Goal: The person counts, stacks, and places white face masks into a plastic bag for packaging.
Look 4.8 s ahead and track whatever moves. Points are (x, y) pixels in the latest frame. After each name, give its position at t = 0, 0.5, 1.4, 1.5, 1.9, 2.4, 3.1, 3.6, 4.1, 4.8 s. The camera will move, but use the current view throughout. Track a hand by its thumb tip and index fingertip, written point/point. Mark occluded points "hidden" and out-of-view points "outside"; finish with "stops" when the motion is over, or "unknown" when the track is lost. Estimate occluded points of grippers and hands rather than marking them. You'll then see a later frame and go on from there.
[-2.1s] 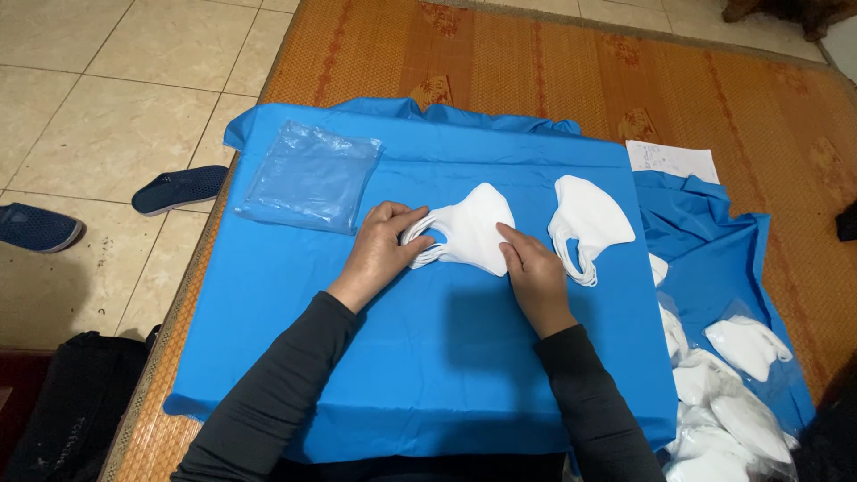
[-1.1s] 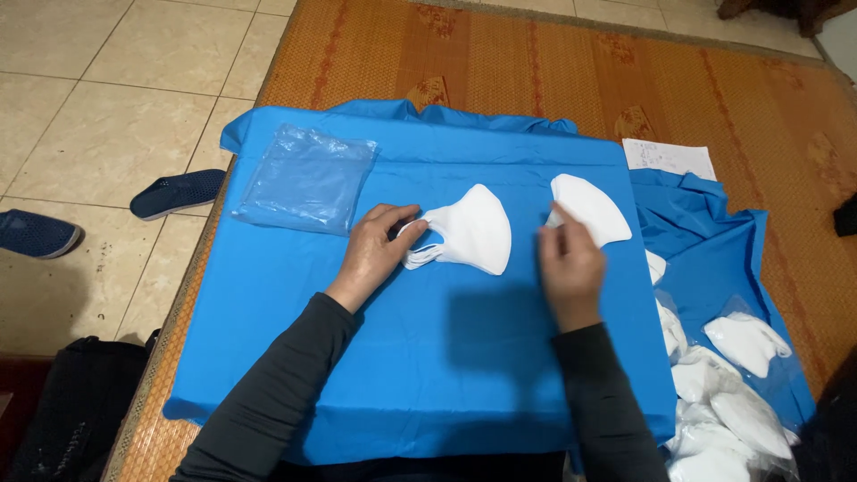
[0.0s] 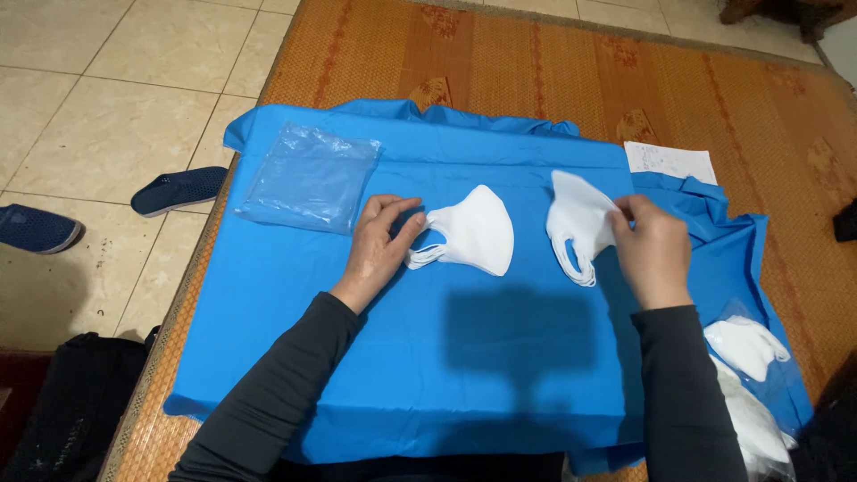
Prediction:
white face mask: (581, 212) (475, 212) (470, 227) stops
white face mask: hidden (587, 215) (587, 215) (587, 215) (587, 215) (585, 209) (581, 211) (578, 202) (587, 221) (535, 215)
left hand: (422, 218)/(419, 205) (425, 225)/(416, 181) (420, 230)/(430, 210) (419, 230)/(429, 210) (426, 232)/(424, 202) (429, 226)/(424, 202) (428, 228)/(422, 204) (433, 232)/(427, 207) (431, 231)/(425, 206) (437, 246)/(439, 199)
right hand: (614, 213)/(621, 204) (502, 239)/(508, 203) (503, 238)/(501, 217) (504, 237)/(500, 219) (570, 224)/(569, 207) (594, 230)/(626, 198) (607, 222)/(617, 208) (608, 219)/(620, 205) (617, 239)/(631, 224) (579, 230)/(590, 222)

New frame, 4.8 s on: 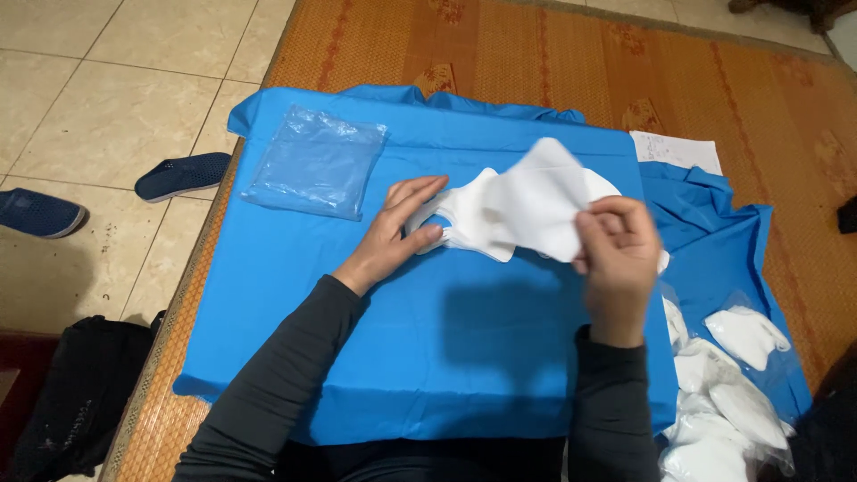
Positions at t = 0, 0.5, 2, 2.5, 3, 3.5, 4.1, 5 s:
white face mask: (542, 199) (487, 201) (482, 217) (482, 217) hidden hidden hidden hidden
white face mask: (601, 191) (601, 191) (597, 212) (576, 194) (498, 195) (486, 209) stops
left hand: (443, 231)/(445, 184) (420, 205)/(426, 179) (431, 213)/(427, 194) (433, 213)/(432, 187) (421, 201)/(419, 166) (427, 216)/(430, 191) (421, 213)/(431, 198) (433, 211)/(427, 196)
right hand: (585, 216)/(596, 209) (521, 215)/(533, 187) (601, 240)/(647, 215) (611, 218)/(609, 212) (525, 225)/(544, 190) (511, 232)/(522, 199) (505, 236)/(507, 216) (574, 218)/(582, 198)

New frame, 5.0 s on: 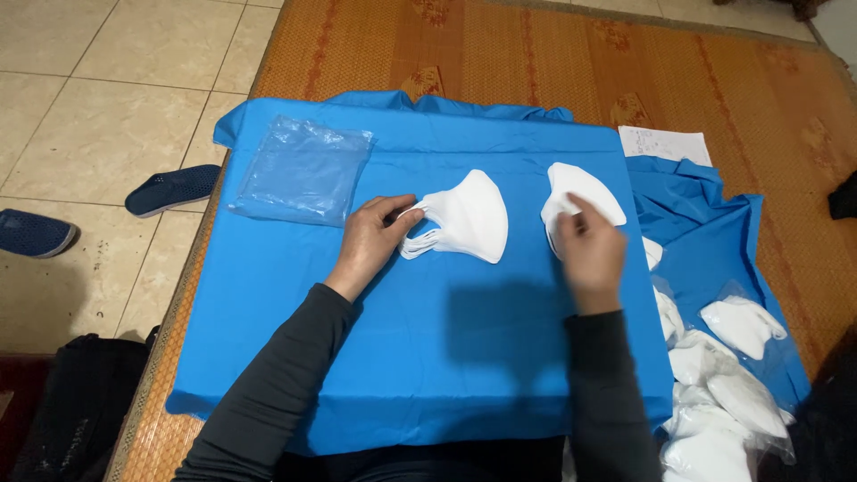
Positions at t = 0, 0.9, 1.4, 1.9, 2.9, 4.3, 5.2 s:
white face mask: (585, 194) (579, 197) (576, 197) (577, 201) (562, 176) (466, 215) (468, 217)
left hand: (419, 215)/(414, 200) (409, 203)/(409, 197) (410, 202)/(407, 192) (412, 203)/(406, 188) (420, 212)/(414, 179) (410, 221)/(417, 206) (412, 206)/(413, 194)
right hand: (561, 216)/(568, 196) (590, 224)/(615, 183) (601, 216)/(614, 184) (593, 219)/(624, 180) (594, 190)/(601, 181) (495, 229)/(491, 215) (592, 219)/(615, 176)

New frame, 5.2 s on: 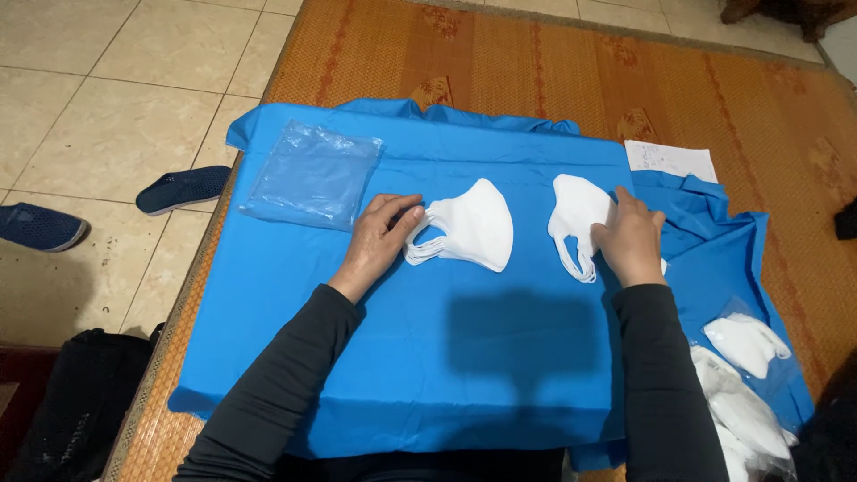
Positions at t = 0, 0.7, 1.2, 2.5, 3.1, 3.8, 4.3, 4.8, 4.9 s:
white face mask: (581, 212) (575, 212) (474, 202) (473, 223) (477, 226) (477, 226) hidden hidden hidden
white face mask: hidden hidden (587, 211) (587, 211) (581, 213) (577, 213) (479, 206) (481, 216) (479, 219)
left hand: (420, 211)/(421, 200) (423, 215)/(421, 198) (432, 232)/(428, 185) (417, 225)/(422, 210) (425, 218)/(418, 206) (425, 217)/(418, 205) (437, 234)/(433, 184) (421, 215)/(425, 195) (424, 220)/(428, 201)
right hand: (597, 229)/(621, 187) (607, 201)/(607, 194) (513, 218)/(519, 184) (505, 237)/(496, 219) (593, 228)/(620, 190) (609, 209)/(613, 203) (517, 230)/(510, 206) (512, 233)/(523, 199) (509, 234)/(518, 203)

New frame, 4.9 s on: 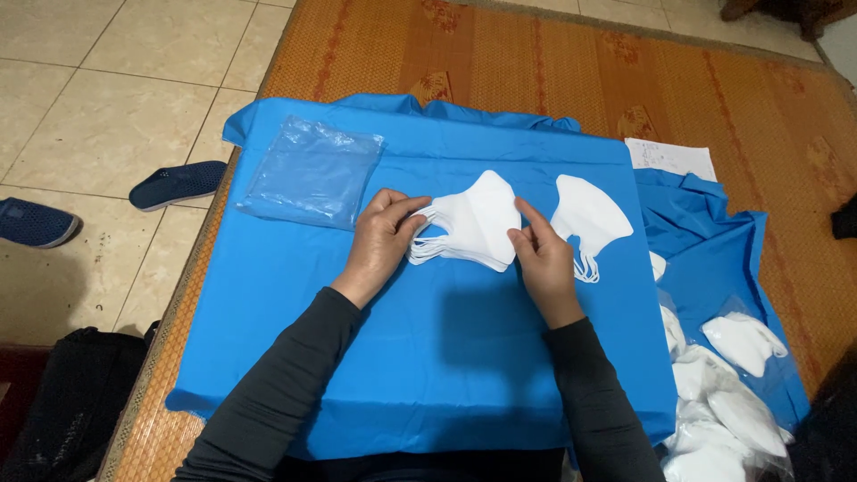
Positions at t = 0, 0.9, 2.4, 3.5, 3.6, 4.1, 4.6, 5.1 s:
white face mask: (591, 213) (591, 213) (583, 208) (491, 211) (488, 215) (478, 221) (477, 220) (484, 224)
right hand: (511, 233)/(519, 202) (523, 234)/(525, 209) (596, 233)/(615, 191) (518, 232)/(534, 197) (515, 234)/(527, 201) (508, 236)/(503, 220) (508, 238)/(505, 219) (599, 227)/(616, 201)

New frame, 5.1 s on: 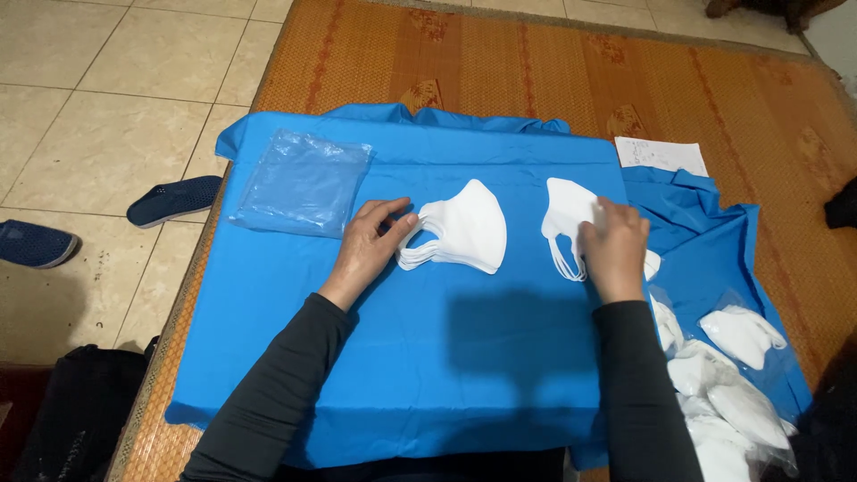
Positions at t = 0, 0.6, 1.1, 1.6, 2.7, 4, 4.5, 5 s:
white face mask: (570, 210) (576, 212) (575, 213) (497, 205) (462, 225) (467, 226) (467, 226) hidden
white face mask: hidden hidden hidden (555, 207) (555, 207) (566, 219) (565, 205) (452, 210)
left hand: (415, 220)/(409, 203) (416, 222)/(410, 204) (420, 224)/(412, 204) (421, 237)/(423, 189) (407, 229)/(415, 212) (418, 224)/(410, 204) (418, 226)/(413, 196) (420, 236)/(415, 188)
right hand: (586, 225)/(601, 199) (589, 232)/(614, 192) (598, 225)/(612, 210) (548, 223)/(551, 202) (496, 238)/(488, 222) (587, 230)/(608, 194) (600, 212)/(608, 208) (504, 228)/(509, 193)

